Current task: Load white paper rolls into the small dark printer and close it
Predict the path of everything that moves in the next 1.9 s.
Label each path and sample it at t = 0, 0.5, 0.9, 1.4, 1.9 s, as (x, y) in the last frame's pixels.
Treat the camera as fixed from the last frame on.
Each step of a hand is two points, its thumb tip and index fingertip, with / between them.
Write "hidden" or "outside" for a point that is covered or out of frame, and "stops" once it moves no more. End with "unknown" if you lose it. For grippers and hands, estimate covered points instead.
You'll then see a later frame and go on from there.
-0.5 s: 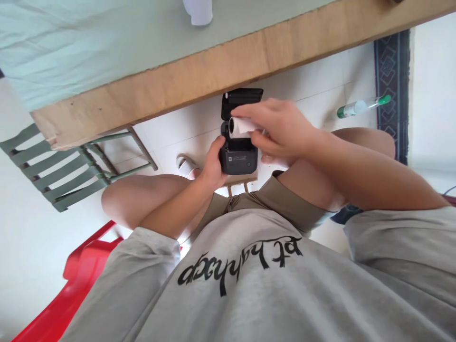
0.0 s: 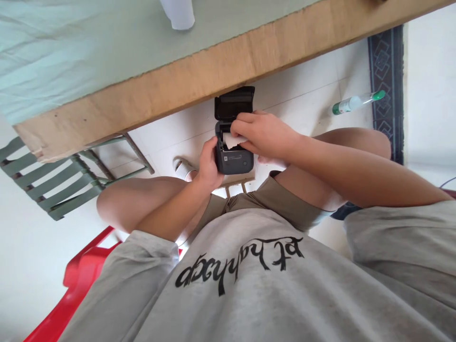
small dark printer: (235, 147) (234, 149) (240, 148) (245, 150) (239, 152)
white paper roll with dark core: (234, 140) (231, 144) (241, 146) (248, 160) (239, 167)
left hand: (216, 131)/(224, 138) (232, 140)/(227, 140) (245, 158)/(227, 128) (247, 165)/(230, 121) (238, 145)/(235, 139)
right hand: (244, 140)/(232, 135) (232, 152)/(235, 147) (256, 98)/(268, 105) (247, 116)/(248, 113) (236, 156)/(229, 126)

